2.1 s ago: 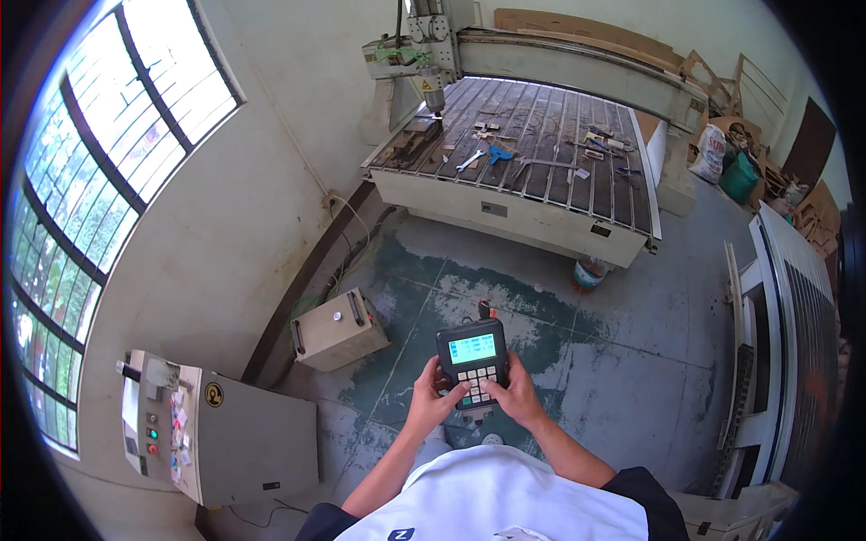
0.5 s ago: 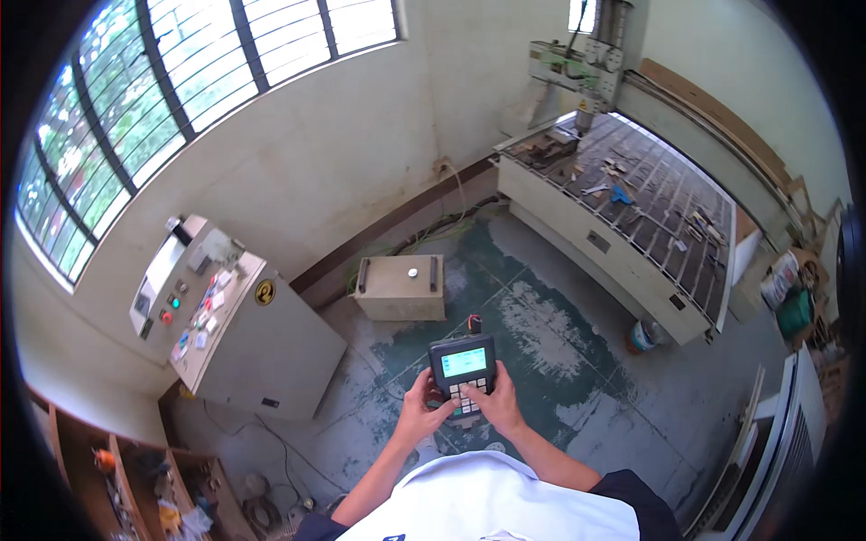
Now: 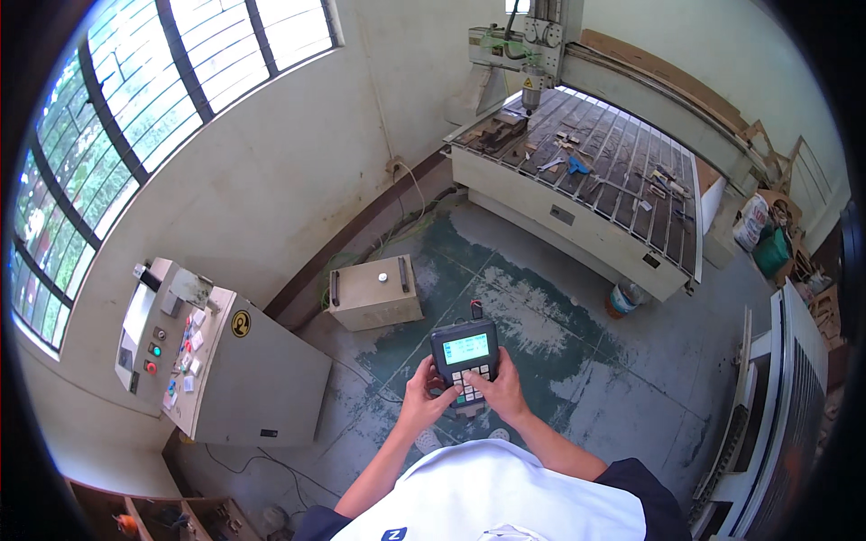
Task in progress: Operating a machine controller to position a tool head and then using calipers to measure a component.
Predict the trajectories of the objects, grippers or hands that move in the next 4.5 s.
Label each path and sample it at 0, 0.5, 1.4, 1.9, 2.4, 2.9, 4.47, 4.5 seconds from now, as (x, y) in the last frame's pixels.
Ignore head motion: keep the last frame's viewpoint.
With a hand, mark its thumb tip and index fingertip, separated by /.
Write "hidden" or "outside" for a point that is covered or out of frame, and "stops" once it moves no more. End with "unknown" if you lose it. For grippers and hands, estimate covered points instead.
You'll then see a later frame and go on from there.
black handheld CNC controller with keypad: (467, 361) (480, 364) (541, 360) (602, 348) (631, 290) (633, 250) (612, 219) (612, 219)
left hand: (460, 389)/(444, 357) (470, 392)/(457, 358) (529, 381)/(521, 350) (589, 362)/(585, 334) (618, 300)/(616, 280) (624, 258)/(616, 241) (617, 229)/(595, 215) (616, 230)/(595, 216)
right hand: (466, 374)/(482, 358) (477, 377)/(493, 360) (544, 381)/(556, 358) (601, 367)/(611, 353) (631, 305)/(640, 296) (633, 254)/(639, 253) (618, 228)/(616, 218) (617, 229)/(615, 218)

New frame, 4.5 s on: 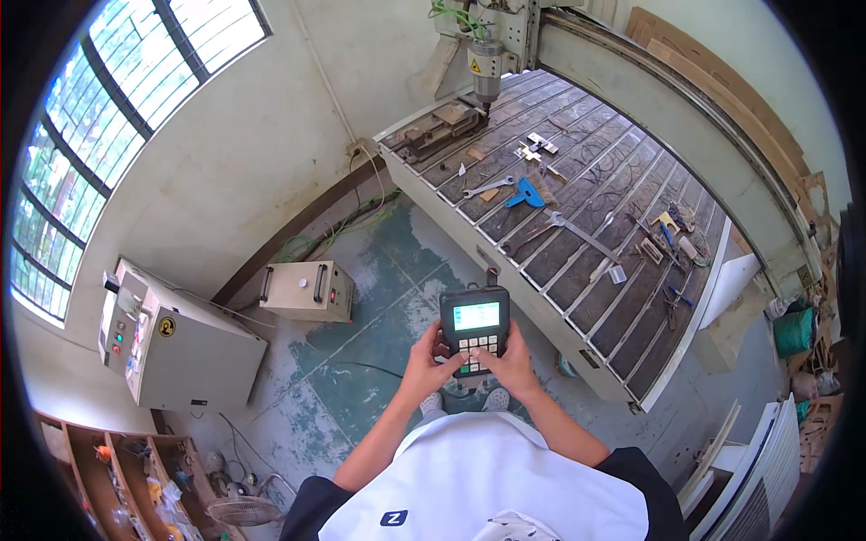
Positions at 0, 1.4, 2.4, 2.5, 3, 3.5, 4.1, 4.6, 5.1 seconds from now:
black handheld CNC controller with keypad: (476, 330) (455, 335) (453, 331) (453, 331) (453, 328) (458, 328) stops
left hand: (465, 354)/(448, 319) (441, 359)/(430, 325) (439, 352)/(429, 322) (439, 351)/(429, 321) (439, 350)/(428, 319) (444, 351)/(433, 318) stops
right hand: (476, 349)/(492, 324) (451, 354)/(472, 331) (458, 352)/(472, 324) (458, 352)/(472, 324) (458, 349)/(473, 320) (457, 342)/(475, 322) stops

